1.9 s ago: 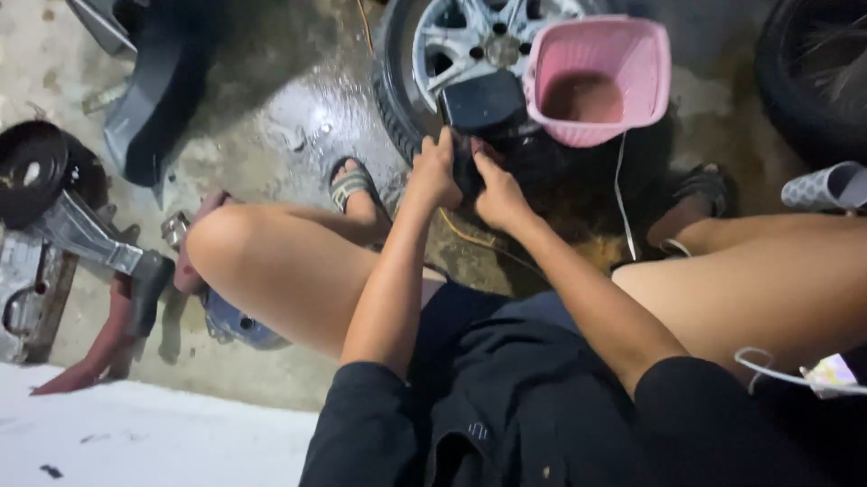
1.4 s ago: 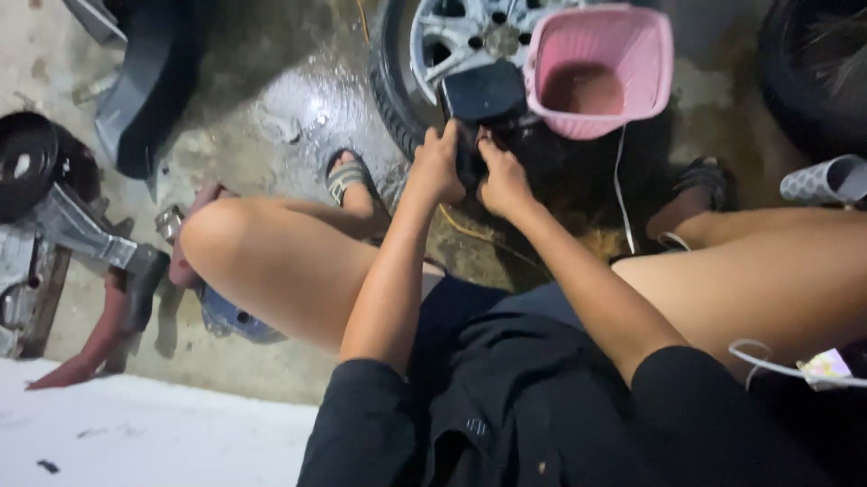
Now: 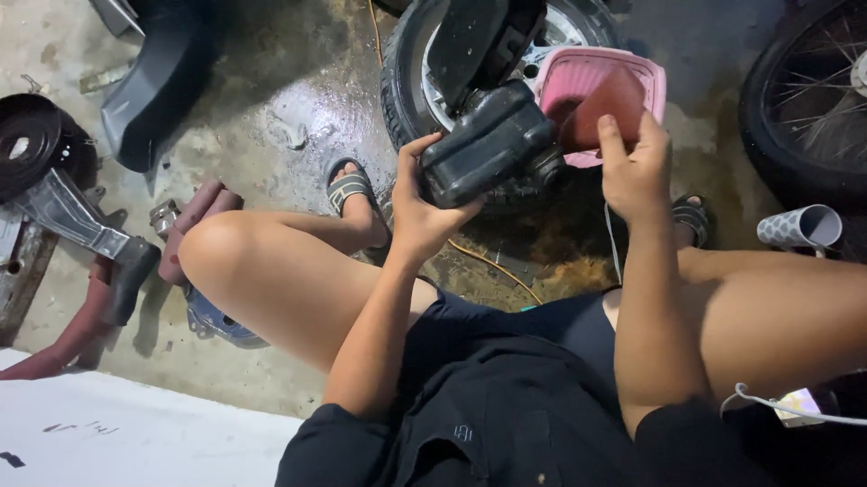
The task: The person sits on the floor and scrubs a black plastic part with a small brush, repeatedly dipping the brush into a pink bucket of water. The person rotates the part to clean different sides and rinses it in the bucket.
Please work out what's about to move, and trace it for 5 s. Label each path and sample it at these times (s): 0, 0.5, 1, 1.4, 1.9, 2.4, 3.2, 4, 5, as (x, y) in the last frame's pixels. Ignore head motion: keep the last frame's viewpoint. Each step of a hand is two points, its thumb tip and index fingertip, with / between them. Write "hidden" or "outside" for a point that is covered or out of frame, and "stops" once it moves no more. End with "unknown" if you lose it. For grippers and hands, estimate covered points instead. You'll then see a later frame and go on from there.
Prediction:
black plastic housing part: (485, 106) (493, 129) (486, 152) stops
reddish-brown scrubbing pad: (604, 112) (544, 133) (498, 181) (501, 176) (498, 175) (495, 170) (492, 175) (495, 178) (502, 170)
left hand: (484, 196)/(435, 132) (488, 216)/(462, 150) (483, 237)/(481, 185) stops
right hand: (612, 114)/(607, 119) (544, 157)/(544, 165) (499, 226)/(493, 179) (506, 230)/(500, 172) (502, 219)/(491, 200) (508, 212)/(486, 171) (506, 218)/(489, 182) (495, 216)/(484, 182) (506, 214)/(494, 182)

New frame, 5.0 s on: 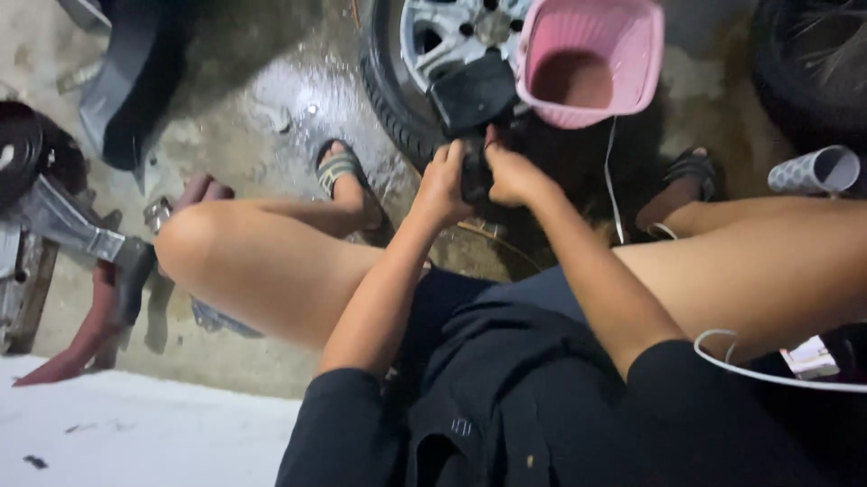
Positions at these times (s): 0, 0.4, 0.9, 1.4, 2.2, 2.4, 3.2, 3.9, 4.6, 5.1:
reddish-brown scrubbing pad: (492, 135) (484, 145) (480, 147) (474, 144) (477, 144) (481, 144) (481, 152) (481, 145) (479, 141) (477, 139)
left hand: (475, 211)/(465, 154) (477, 205)/(468, 152) (474, 209)/(465, 139) (472, 207)/(446, 121) stops
right hand: (499, 182)/(484, 149) (501, 186)/(475, 161) (500, 198)/(480, 162) (496, 184)/(469, 160) (492, 198)/(470, 153) (491, 201)/(480, 152) (494, 219)/(480, 164) (491, 199)/(476, 144) (493, 198)/(469, 148) (493, 195)/(470, 148)

